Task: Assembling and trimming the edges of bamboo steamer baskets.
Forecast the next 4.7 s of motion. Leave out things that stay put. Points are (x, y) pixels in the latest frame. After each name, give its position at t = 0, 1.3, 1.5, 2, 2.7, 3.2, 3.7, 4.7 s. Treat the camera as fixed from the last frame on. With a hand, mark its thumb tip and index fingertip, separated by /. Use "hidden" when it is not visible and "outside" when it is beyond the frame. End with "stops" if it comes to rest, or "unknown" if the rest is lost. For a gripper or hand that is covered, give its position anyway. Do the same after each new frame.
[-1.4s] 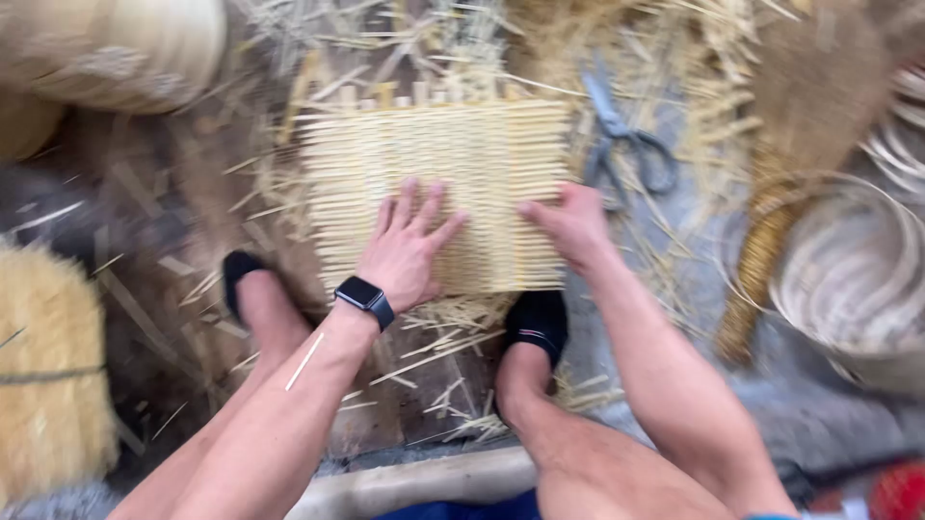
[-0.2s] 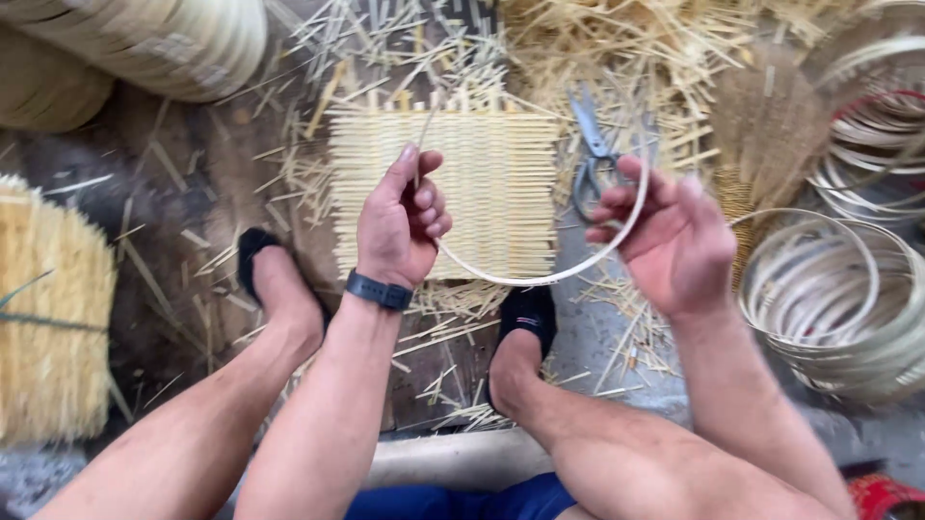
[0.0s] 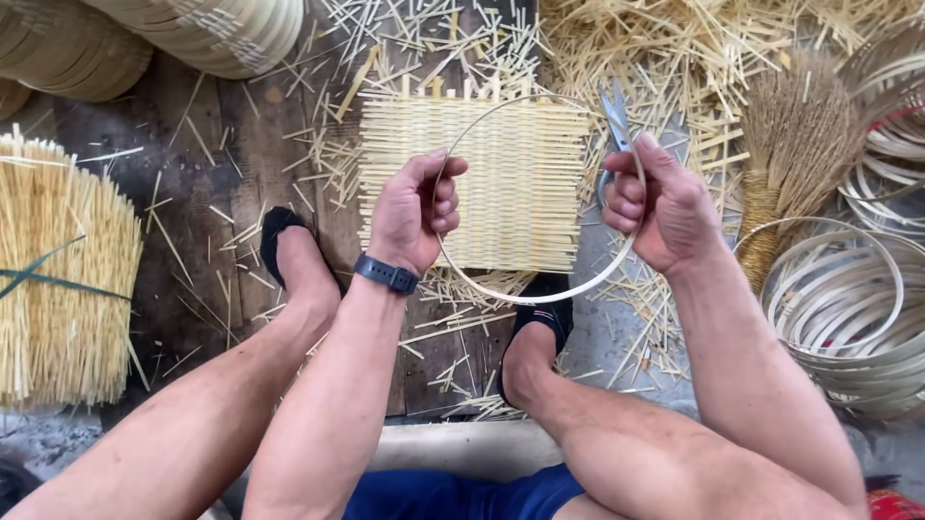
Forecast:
woven bamboo mat (basket base): (474, 179) (474, 179) (474, 179) (474, 179) (474, 179) (496, 145) (499, 177) (478, 185)
thin bamboo hoop: (538, 198) (484, 178) (473, 200) (475, 197) (476, 197) (500, 173) (493, 189) (477, 186)
left hand: (436, 147)/(450, 169) (396, 176)/(390, 165) (396, 193)/(394, 182) (406, 197)/(398, 187) (410, 191)/(402, 182) (495, 117)/(502, 88) (490, 117)/(487, 110) (503, 130)/(487, 110)
right hand: (657, 137)/(616, 165) (568, 167)/(570, 148) (541, 198)/(544, 180) (544, 186)/(546, 178) (547, 189)/(553, 181) (451, 252)/(451, 190) (505, 143)/(500, 113) (823, 181)/(817, 172)

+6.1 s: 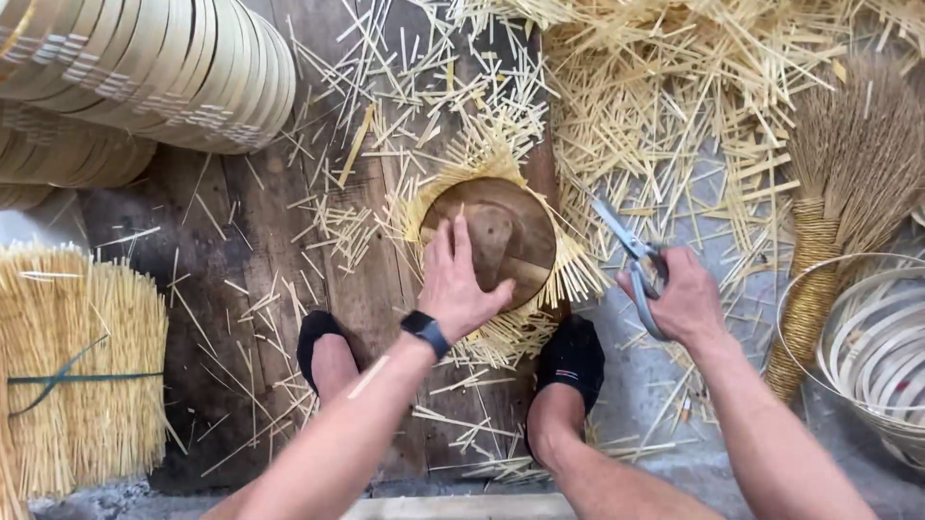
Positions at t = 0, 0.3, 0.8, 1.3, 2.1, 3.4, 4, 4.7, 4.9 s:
woven bamboo mat (basket base): (488, 246) (495, 253) (503, 262) (506, 270) (509, 275) (494, 275) (487, 276) stops
thin bamboo hoop: (488, 246) (495, 253) (504, 262) (506, 269) (509, 275) (494, 275) (487, 276) stops
round wooden mold: (488, 243) (497, 254) (504, 261) (508, 271) (511, 275) (493, 279) (487, 278) stops
large metal scissors: (639, 260) (593, 241) (610, 238) (589, 236) (589, 238) (586, 244) (570, 233) (586, 237) (559, 235)
left hand: (506, 285)/(454, 212) (504, 286)/(472, 220) (490, 292)/(500, 226) (486, 296)/(524, 249) (529, 322)/(538, 270) (477, 313)/(514, 251) (529, 308)/(513, 272) (513, 304)/(474, 234) (502, 309)/(500, 241)
right hand: (624, 277)/(661, 267) (606, 256)/(635, 240) (628, 245)/(657, 247) (596, 247)/(633, 237) (609, 248)/(637, 237) (620, 245)/(631, 249) (591, 247)/(616, 236) (615, 254)/(632, 245) (591, 254)/(611, 236)

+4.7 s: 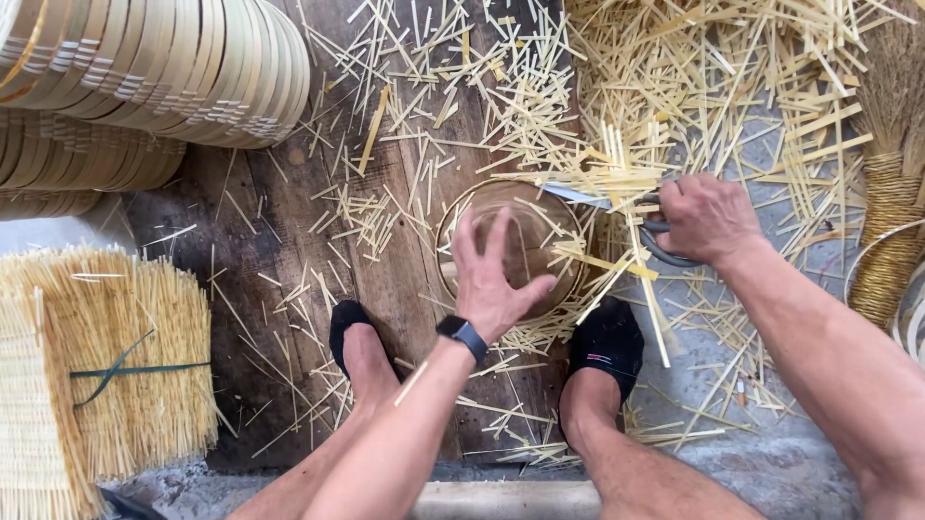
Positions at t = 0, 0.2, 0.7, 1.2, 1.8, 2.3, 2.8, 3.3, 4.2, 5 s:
woven bamboo mat (basket base): (512, 250) (516, 255) (519, 258) (525, 259) (549, 269) (546, 258) (539, 232) (536, 216) (473, 230) outside
thin bamboo hoop: (512, 250) (516, 255) (519, 258) (525, 259) (549, 268) (545, 257) (538, 231) (534, 212) (475, 228) outside
round wooden mold: (512, 250) (516, 256) (519, 258) (525, 259) (548, 267) (543, 255) (535, 227) (535, 217) (666, 235) (548, 239)
large metal scissors: (629, 207) (597, 207) (644, 201) (738, 173) (747, 154) stops
left hand: (547, 281)/(502, 207) (535, 287)/(531, 214) (511, 292)/(550, 237) (501, 198)/(486, 172) (551, 185)/(538, 184) (483, 228)/(479, 227) (495, 267)/(500, 265) (481, 264)/(472, 218) (400, 201)/(410, 206) (20, 52)/(52, 14)
right hand: (662, 220)/(683, 210) (635, 222)/(658, 201) (656, 227)/(686, 225) (697, 227)/(752, 211) (603, 238)/(611, 242) (614, 249)/(617, 254) (596, 257)/(593, 266) (592, 254)/(631, 207) (708, 256)/(661, 216) (583, 245)/(564, 220)

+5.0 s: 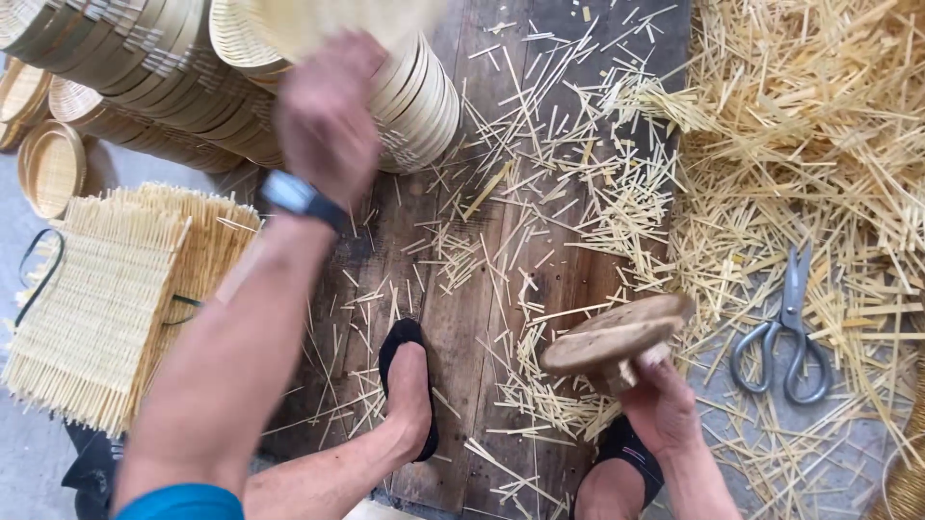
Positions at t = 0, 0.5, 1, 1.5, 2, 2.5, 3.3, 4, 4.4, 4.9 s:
woven bamboo mat (basket base): (347, 17) outside (215, 28) (215, 28) (215, 28) (215, 28) hidden hidden hidden hidden
thin bamboo hoop: (347, 17) (255, 2) hidden hidden hidden hidden hidden hidden hidden hidden
round wooden mold: (617, 338) (634, 375) (572, 306) (567, 303) (567, 303) (567, 303) (567, 303) (567, 303) hidden hidden
woven bamboo mat (basket base): hidden hidden hidden hidden hidden hidden (110, 310) outside (593, 306) (589, 311)
left hand: (341, 64)/(374, 50) (273, 41)/(282, 23) (232, 306)/(162, 230) (214, 87)/(236, 81) (282, 66)/(294, 47) (274, 81)/(287, 57) (163, 305)/(152, 298) outside (548, 380)/(579, 354) (515, 297)/(508, 285)
right hand: (651, 354)/(631, 327) (682, 369)/(691, 353) (609, 352)/(597, 360) (557, 182)/(564, 157) (484, 82)/(488, 83) (477, 91)/(488, 90) (851, 458)/(833, 458) (801, 480)/(771, 472) (724, 341)/(691, 334) (665, 338)/(673, 328)

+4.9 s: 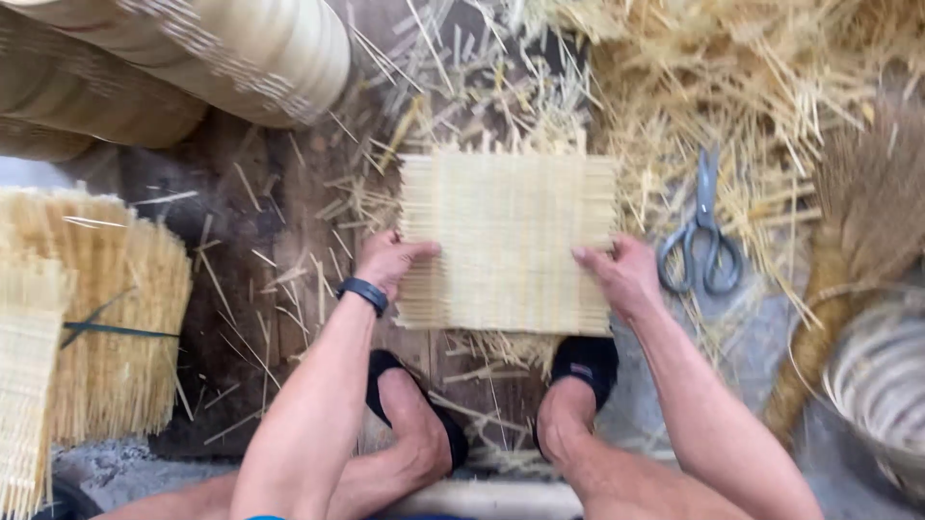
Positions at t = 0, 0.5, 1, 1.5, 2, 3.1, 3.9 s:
thin bamboo hoop: hidden (888, 351) (603, 245) (556, 270) (558, 237) (506, 245) (504, 239)
left hand: (436, 245)/(427, 234) (404, 208)/(351, 183) (473, 153)/(514, 166) (437, 214)/(446, 244) (413, 232)/(434, 276) (436, 251)/(428, 242) (436, 251)/(428, 244)
right hand: (578, 250)/(583, 240) (773, 364)/(807, 363) (725, 342)/(685, 316) (671, 176)/(679, 220) (692, 194)/(654, 226) (583, 240)/(587, 233) (579, 232)/(583, 225)

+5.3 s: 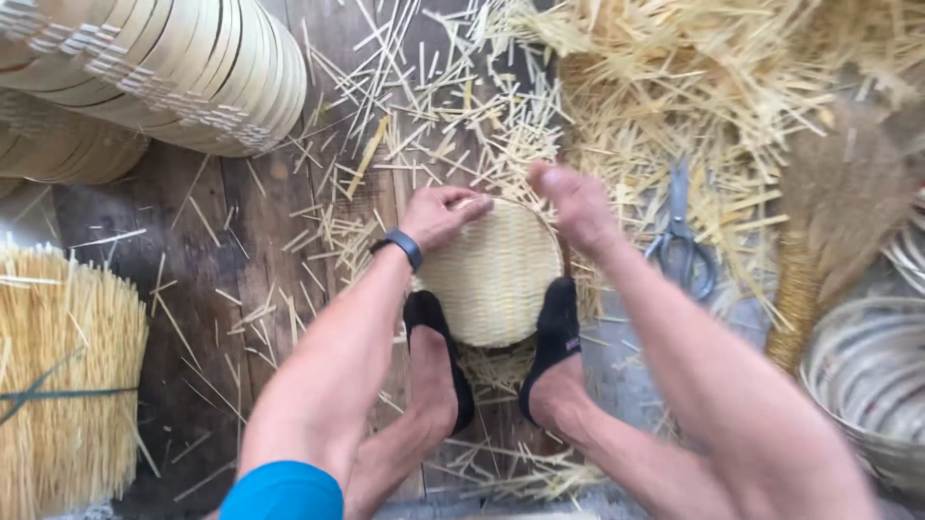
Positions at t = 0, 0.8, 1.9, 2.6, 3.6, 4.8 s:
round wooden mold: hidden (517, 270) (486, 269) (492, 278) (499, 254) (503, 264)
large metal scissors: (679, 235) (677, 223) (625, 280) (596, 276) (574, 228) (585, 232)
woven bamboo mat (basket base): (487, 272) (547, 285) (489, 276) (501, 287) (512, 255) (516, 261)
thin bamboo hoop: (487, 272) (518, 273) (487, 272) (492, 282) (499, 256) (503, 264)
left hand: (485, 201)/(472, 194) (547, 281)/(480, 227) (502, 288)/(492, 233) (454, 223)/(419, 218) (543, 274)/(519, 232) (538, 307)/(538, 277)
right hand: (556, 173)/(541, 166) (659, 266)/(694, 256) (587, 304)/(606, 321) (624, 285)/(634, 279) (601, 250)/(628, 241) (620, 237)/(634, 226)

